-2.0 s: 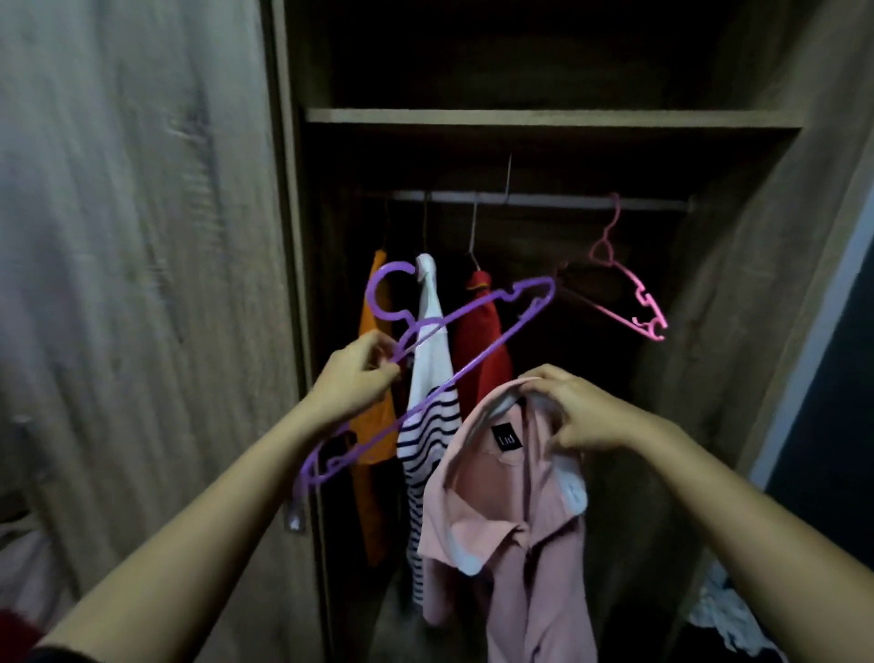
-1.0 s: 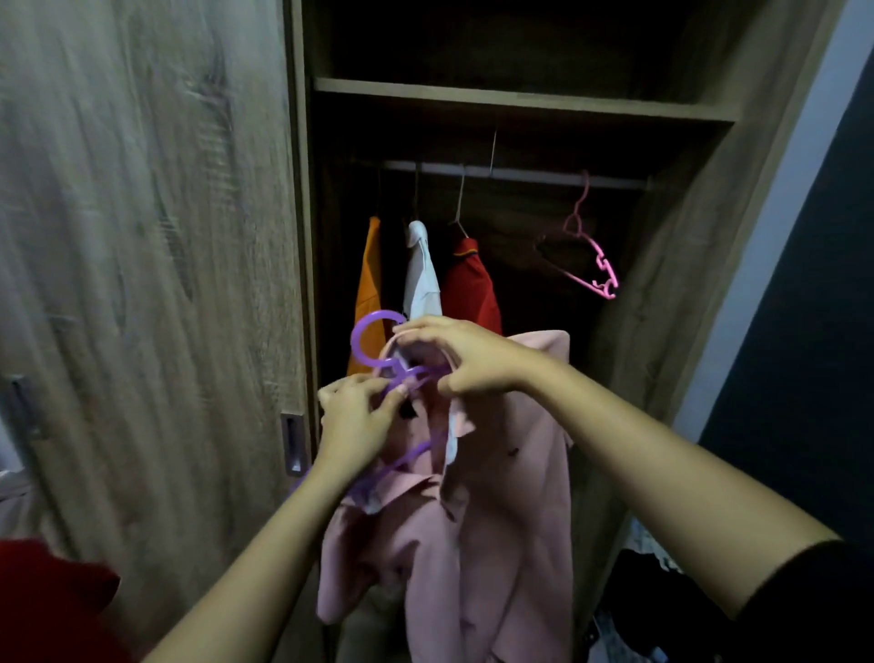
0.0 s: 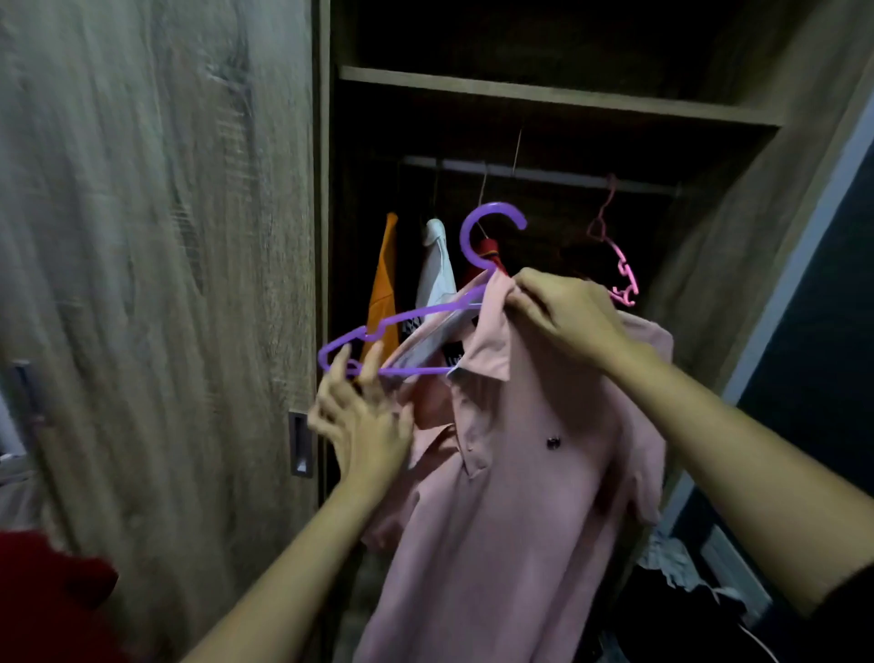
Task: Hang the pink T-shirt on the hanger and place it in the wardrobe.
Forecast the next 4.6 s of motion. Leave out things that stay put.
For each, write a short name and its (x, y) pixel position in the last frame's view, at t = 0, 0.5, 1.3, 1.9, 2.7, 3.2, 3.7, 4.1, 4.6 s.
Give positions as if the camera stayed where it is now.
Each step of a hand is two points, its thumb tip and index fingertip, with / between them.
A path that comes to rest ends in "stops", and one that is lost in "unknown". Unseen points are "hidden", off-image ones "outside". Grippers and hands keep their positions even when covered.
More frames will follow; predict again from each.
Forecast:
pink polo shirt: (505, 492) (512, 492) (454, 490) (437, 500) (427, 485) (414, 474) (373, 447) (382, 454) (397, 469)
purple plastic hanger: (481, 287) (515, 324) (516, 309) (489, 314) (465, 291) (415, 276) (374, 246) (403, 267) (390, 282)
left hand: (410, 402)/(371, 349) (357, 397)/(365, 387) (406, 344)/(423, 295) (438, 323)/(425, 317) (382, 297)/(392, 276) (347, 292)/(348, 270) (311, 269)/(317, 247) (337, 285)/(341, 265) (321, 306)/(332, 282)
right hand: (512, 294)/(521, 296) (556, 320)/(551, 318) (549, 314)/(546, 329) (522, 312)/(513, 319) (557, 327)/(546, 317) (587, 339)/(590, 359) (626, 409)/(611, 402) (548, 337)/(552, 324) (550, 335)/(542, 351)

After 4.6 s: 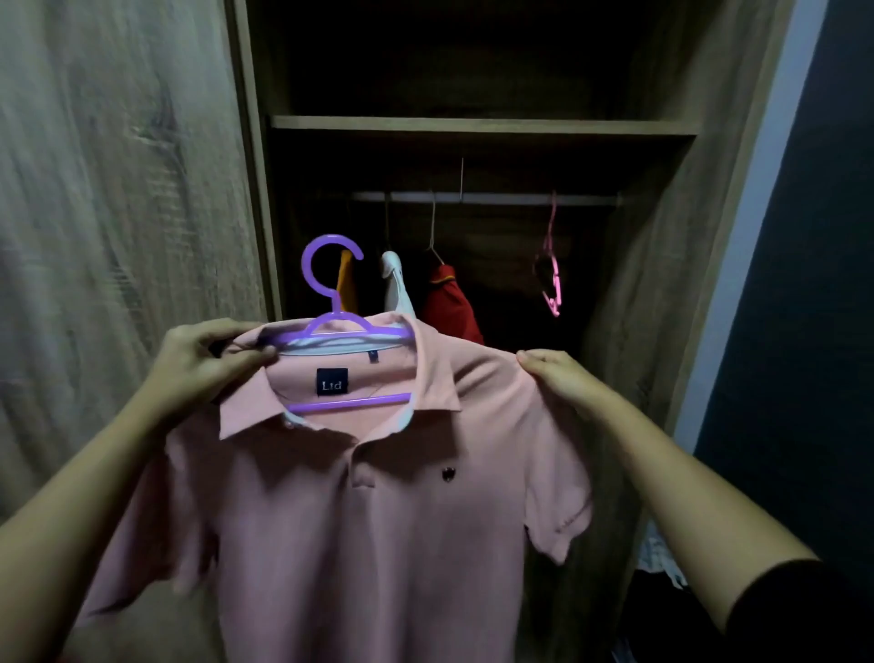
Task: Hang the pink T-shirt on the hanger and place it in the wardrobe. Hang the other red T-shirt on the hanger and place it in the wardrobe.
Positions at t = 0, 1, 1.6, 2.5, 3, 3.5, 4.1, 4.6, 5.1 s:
pink polo shirt: (369, 519) (450, 492) (519, 398) (529, 365) (518, 293) stops
purple plastic hanger: (336, 328) (458, 325) (515, 277) (487, 224) (494, 211) stops
left hand: (270, 359)/(277, 334) (443, 378)/(434, 373) (536, 305)/(529, 311) (510, 247)/(499, 250) (457, 266)/(438, 261) (86, 558)/(80, 566) outside outside outside
right hand: (512, 357)/(506, 374) (471, 331)/(462, 308) (553, 295)/(572, 277) (585, 340)/(579, 306) (528, 306)/(524, 286) (163, 503)/(160, 480) outside outside outside

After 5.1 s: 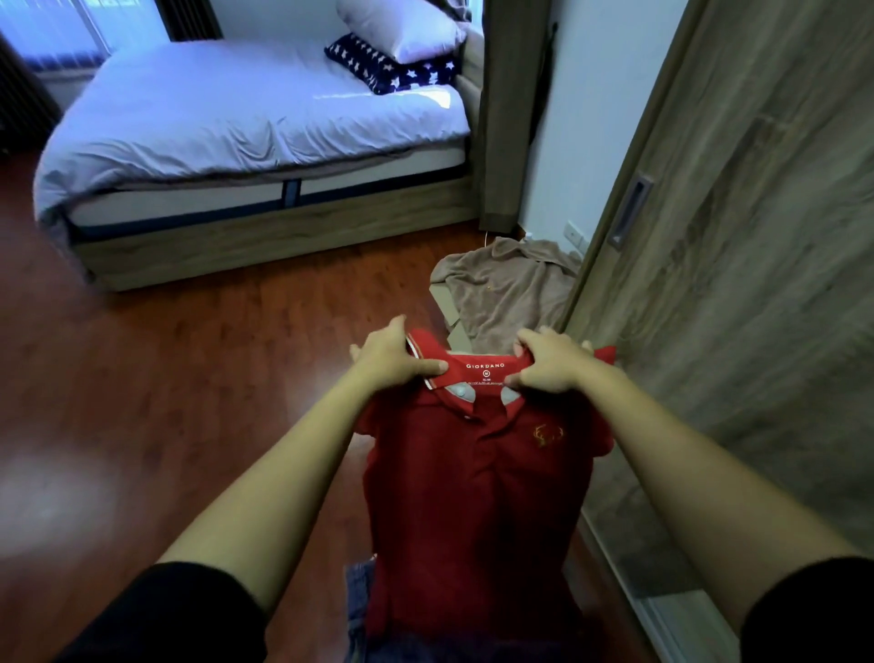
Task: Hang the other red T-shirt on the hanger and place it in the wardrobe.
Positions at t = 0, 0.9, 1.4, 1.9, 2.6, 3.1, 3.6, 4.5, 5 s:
red polo shirt with deer logo: (478, 492) outside hidden hidden hidden hidden hidden hidden hidden
left hand: (447, 363)/(403, 307) outside unknown
right hand: (503, 379)/(520, 356) outside unknown

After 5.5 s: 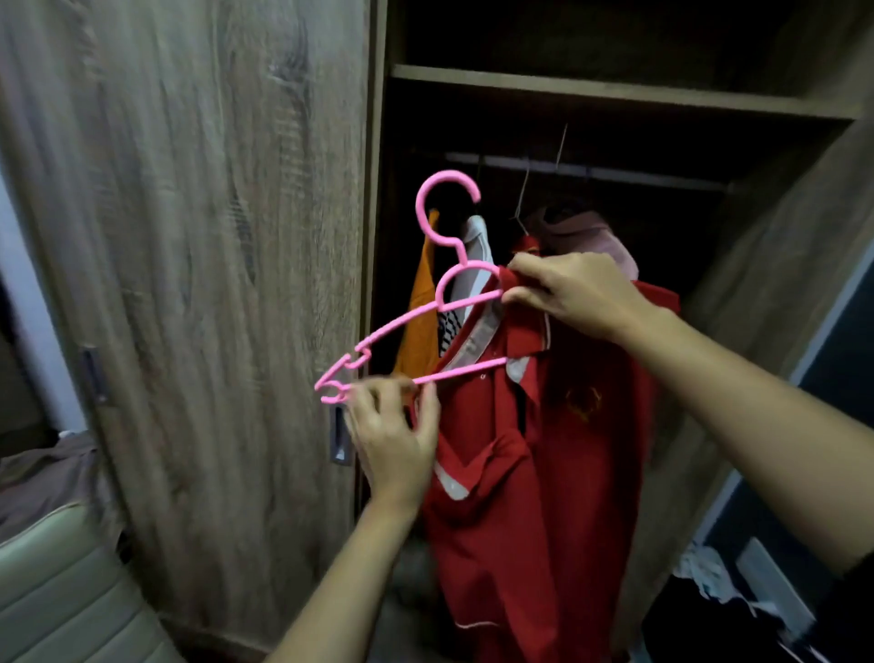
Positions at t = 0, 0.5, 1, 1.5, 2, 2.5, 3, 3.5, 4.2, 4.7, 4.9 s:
red polo shirt with deer logo: (546, 472) (523, 478) (485, 462) (496, 456) (447, 437) (455, 442) (461, 444) (488, 466) (650, 512) (754, 443) (761, 436)
pink plastic hanger: (464, 308) (525, 330) (516, 289) (526, 287) (456, 258) (480, 274) (488, 271) (558, 289) (694, 338) (743, 320) (741, 318)
left hand: (429, 385)/(409, 384) (372, 411)/(385, 397) (459, 346)/(464, 311) (443, 295)/(412, 291) (376, 258)/(363, 258) (420, 274)/(404, 278) (432, 280)/(417, 279) (437, 377)/(457, 355) (607, 337)/(600, 356) (658, 274)/(645, 263) (616, 273)/(610, 267)
right hand: (505, 297)/(516, 275) (567, 324)/(573, 313) (552, 298)/(556, 303) (565, 288)/(563, 282) (617, 320)/(604, 338) (551, 288)/(541, 285) (518, 294)/(506, 298) (508, 290)/(502, 311) (667, 351)/(691, 378) (769, 333)/(765, 344) (766, 323)/(763, 335)

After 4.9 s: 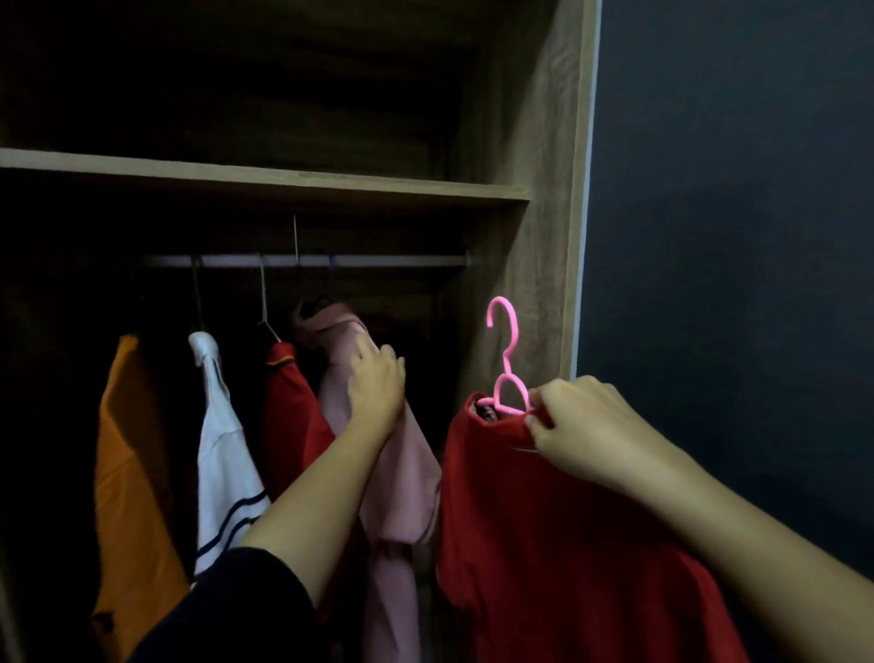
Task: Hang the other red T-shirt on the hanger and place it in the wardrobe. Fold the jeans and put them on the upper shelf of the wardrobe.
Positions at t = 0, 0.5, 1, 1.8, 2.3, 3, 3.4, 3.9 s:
red polo shirt with deer logo: (567, 554) (466, 480) (442, 412) (437, 426) (437, 426) hidden hidden hidden
pink plastic hanger: (509, 399) (447, 345) (413, 281) (389, 305) (389, 305) hidden hidden hidden
left hand: (390, 366)/(383, 360) (351, 380)/(333, 338) (379, 360)/(351, 321) (386, 362)/(358, 322) (270, 557)/(249, 533) unknown
right hand: (529, 407)/(531, 417) (457, 354)/(455, 348) (429, 295)/(421, 294) (437, 350)/(441, 336) (359, 483)/(350, 460) unknown

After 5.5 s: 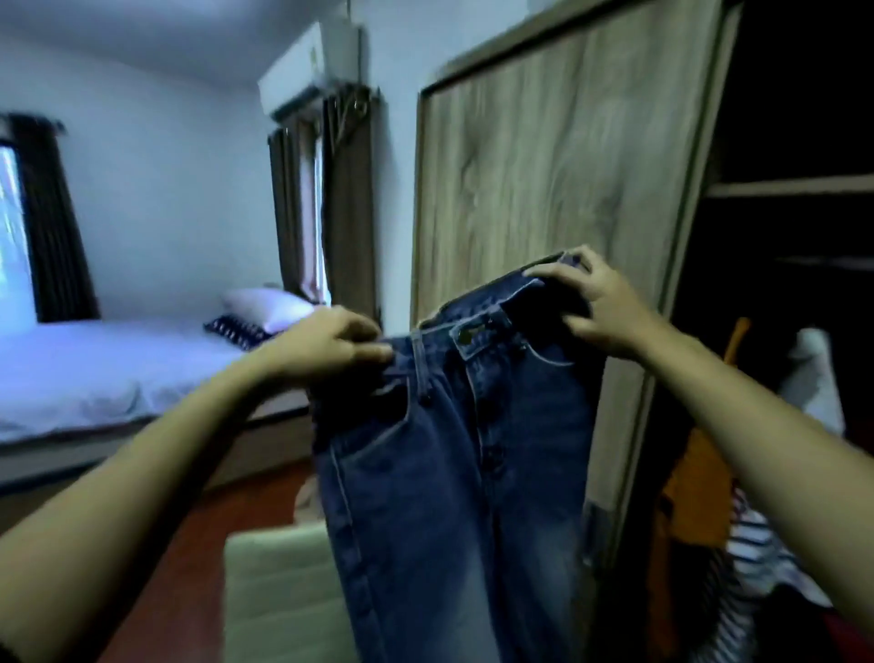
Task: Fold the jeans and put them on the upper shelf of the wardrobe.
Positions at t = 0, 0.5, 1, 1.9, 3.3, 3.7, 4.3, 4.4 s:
blue jeans: hidden hidden (502, 431) (519, 445) (592, 440) (520, 547) (527, 497) (515, 488)

